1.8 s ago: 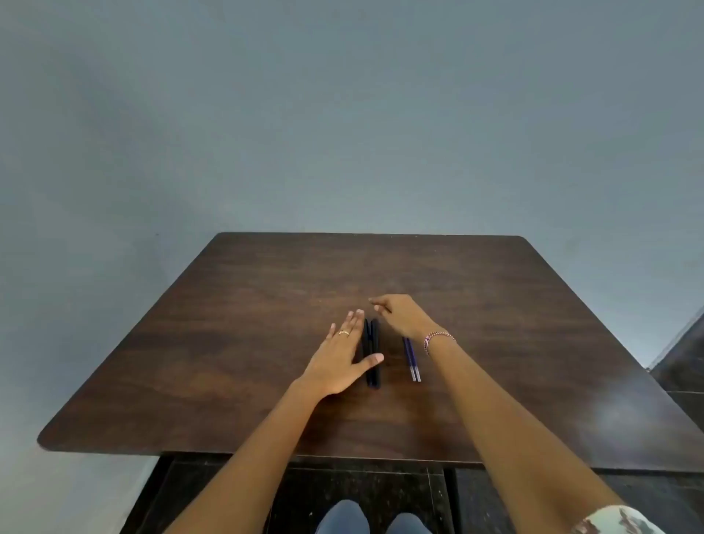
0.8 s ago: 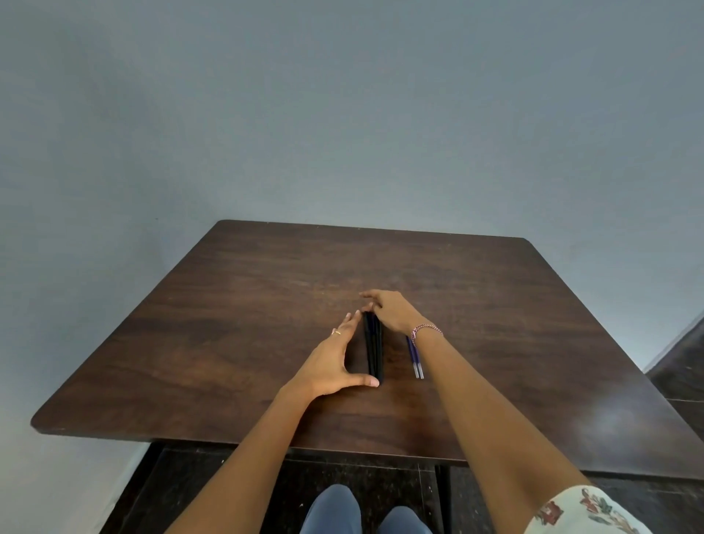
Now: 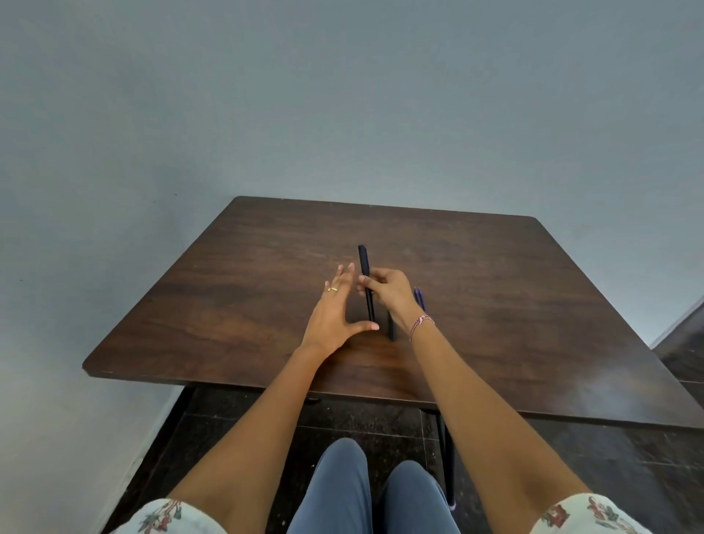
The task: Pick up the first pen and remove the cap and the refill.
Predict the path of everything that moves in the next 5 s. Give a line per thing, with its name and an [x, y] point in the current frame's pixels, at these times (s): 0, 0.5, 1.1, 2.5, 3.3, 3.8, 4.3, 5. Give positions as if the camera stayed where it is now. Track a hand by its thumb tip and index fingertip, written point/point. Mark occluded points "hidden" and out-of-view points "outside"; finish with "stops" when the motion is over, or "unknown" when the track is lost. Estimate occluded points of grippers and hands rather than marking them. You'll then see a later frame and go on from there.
black pen barrel: [370, 299] [342, 319] [346, 321] [345, 315] [345, 311] [351, 305] [344, 319] [337, 327]
black pen cap: [363, 259] [346, 277] [348, 275] [327, 269] [342, 285] [334, 293] hidden hidden
black and blue pen tip section: hidden hidden hidden hidden [360, 274] [368, 269] [343, 279] [334, 284]
left hand: [378, 325]/[350, 263] [335, 272]/[341, 276] [346, 276]/[354, 286] [334, 270]/[332, 275] [339, 283]/[333, 289] [312, 273]/[316, 279] [333, 278]/[348, 275] [334, 278]/[335, 275]
right hand: [361, 278]/[363, 274] [346, 298]/[332, 297] [347, 301]/[336, 303] [339, 299]/[328, 312] [345, 295]/[336, 300] [353, 295]/[340, 293] [340, 304]/[329, 301] [330, 311]/[326, 308]

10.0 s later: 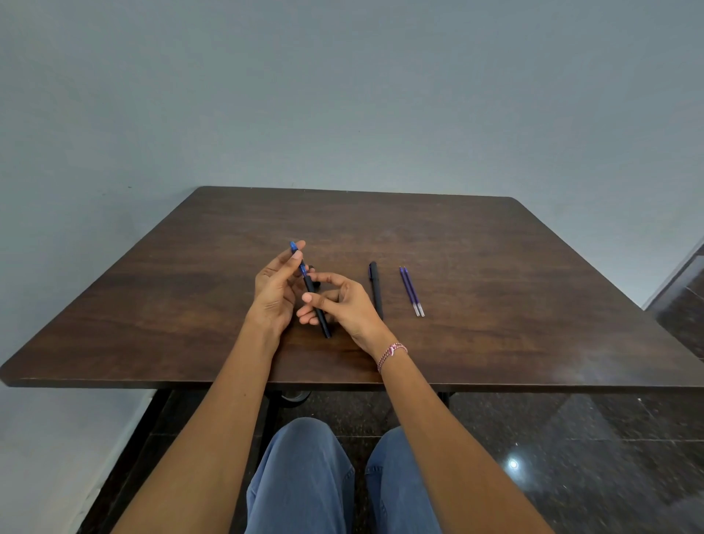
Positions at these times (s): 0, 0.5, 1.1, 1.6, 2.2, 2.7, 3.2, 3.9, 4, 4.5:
black pen barrel: [317, 307] [316, 313] [318, 309] [328, 297] [330, 292] [320, 301] [311, 309] [310, 307] [310, 306] [307, 314]
black and blue pen tip section: [297, 254] [280, 250] [270, 257] [286, 275] [294, 282] stops
blue ink refill: [307, 276] [301, 286] [306, 282] [322, 269] [329, 264] [315, 270] [311, 277] [314, 266] [314, 263] [303, 238]
left hand: [303, 256]/[303, 245] [284, 251]/[282, 242] [276, 258]/[258, 252] [287, 275]/[275, 266] [287, 257]/[274, 246] [307, 260]/[310, 257] [311, 266]/[309, 256] [315, 249]/[313, 240] [314, 244]/[312, 235] [303, 216]/[299, 208]
right hand: [304, 296]/[305, 275] [298, 302]/[300, 284] [302, 298]/[306, 280] [314, 284]/[321, 265] [322, 275]/[321, 272] [311, 285]/[309, 289] [305, 295]/[304, 291] [302, 295]/[306, 291] [302, 295]/[307, 291] [297, 302]/[304, 295]

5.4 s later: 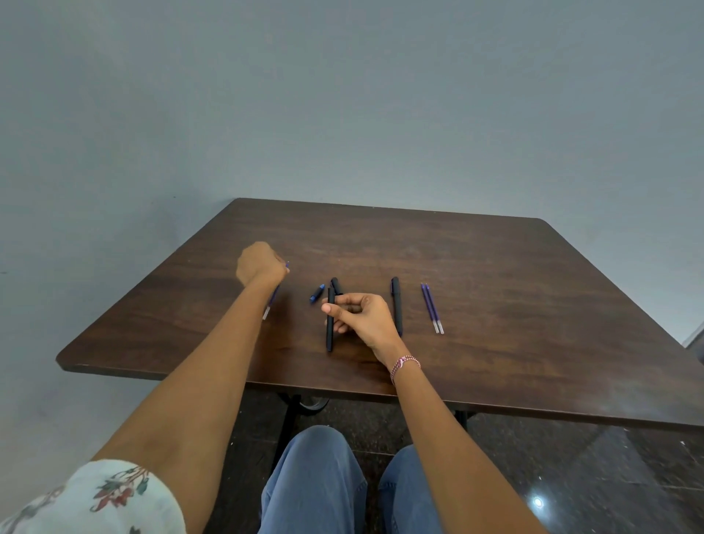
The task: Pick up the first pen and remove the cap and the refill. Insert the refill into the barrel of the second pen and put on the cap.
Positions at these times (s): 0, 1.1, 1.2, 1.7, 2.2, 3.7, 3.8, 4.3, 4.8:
black pen barrel: [330, 320] [357, 293] [362, 291] [369, 284] [359, 283] [362, 286] [362, 286] [366, 291] [367, 294]
blue ink refill: [435, 308] [435, 308] [435, 308] [435, 308] hidden [448, 310] [451, 307] [411, 247] [401, 234]
left hand: [287, 269]/[277, 266] [347, 263]/[346, 259] [357, 270]/[358, 263] [367, 292]/[365, 277] [364, 289]/[356, 277] [366, 292]/[360, 281] [366, 292]/[361, 282] [371, 298]/[365, 287] [371, 299]/[366, 288]
right hand: [323, 308]/[331, 301] [353, 284]/[359, 277] [359, 282]/[365, 274] [371, 279]/[374, 272] [417, 254]/[422, 252] [444, 302]/[449, 299] [445, 297]/[453, 299] [413, 237]/[415, 230] [407, 231]/[412, 220]

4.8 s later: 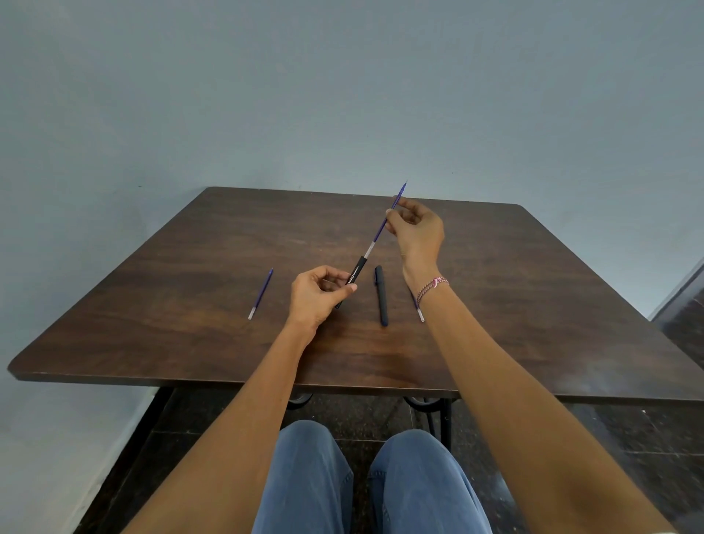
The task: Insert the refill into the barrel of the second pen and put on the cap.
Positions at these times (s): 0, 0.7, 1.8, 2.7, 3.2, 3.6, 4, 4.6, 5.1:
black pen barrel: [351, 283] [350, 280] [285, 259] [280, 259] [312, 260] [352, 283] [362, 296] stops
black and blue pen tip section: hidden hidden [301, 281] [342, 255] [367, 239] [427, 252] [424, 256] stops
blue ink refill: [385, 220] [360, 259] [281, 232] [269, 234] [311, 234] [361, 260] [379, 278] [383, 286] [385, 285]
left hand: [355, 288]/[349, 277] [355, 285]/[349, 275] [286, 259]/[282, 256] [279, 260]/[274, 257] [313, 260]/[308, 255] [355, 285]/[353, 278] [363, 300]/[362, 293] stops
right hand: [391, 217]/[395, 206] [381, 224]/[374, 236] [341, 258]/[338, 258] [298, 268]/[302, 278] [360, 241]/[374, 237] [423, 252]/[439, 238] [423, 254]/[437, 245] stops

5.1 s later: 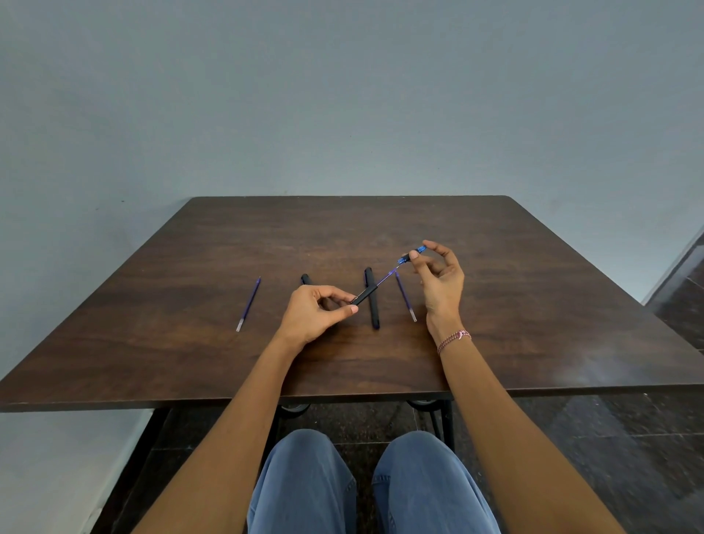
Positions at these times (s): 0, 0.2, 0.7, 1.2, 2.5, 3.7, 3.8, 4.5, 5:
black and blue pen tip section: [411, 255] [408, 257] [409, 255] [400, 259] [383, 272] stops
right hand: [411, 254]/[424, 245] [409, 255]/[421, 244] [410, 254]/[422, 244] [398, 259]/[407, 247] [386, 269]/[388, 247] [390, 268]/[381, 255] [387, 269]/[381, 257] stops

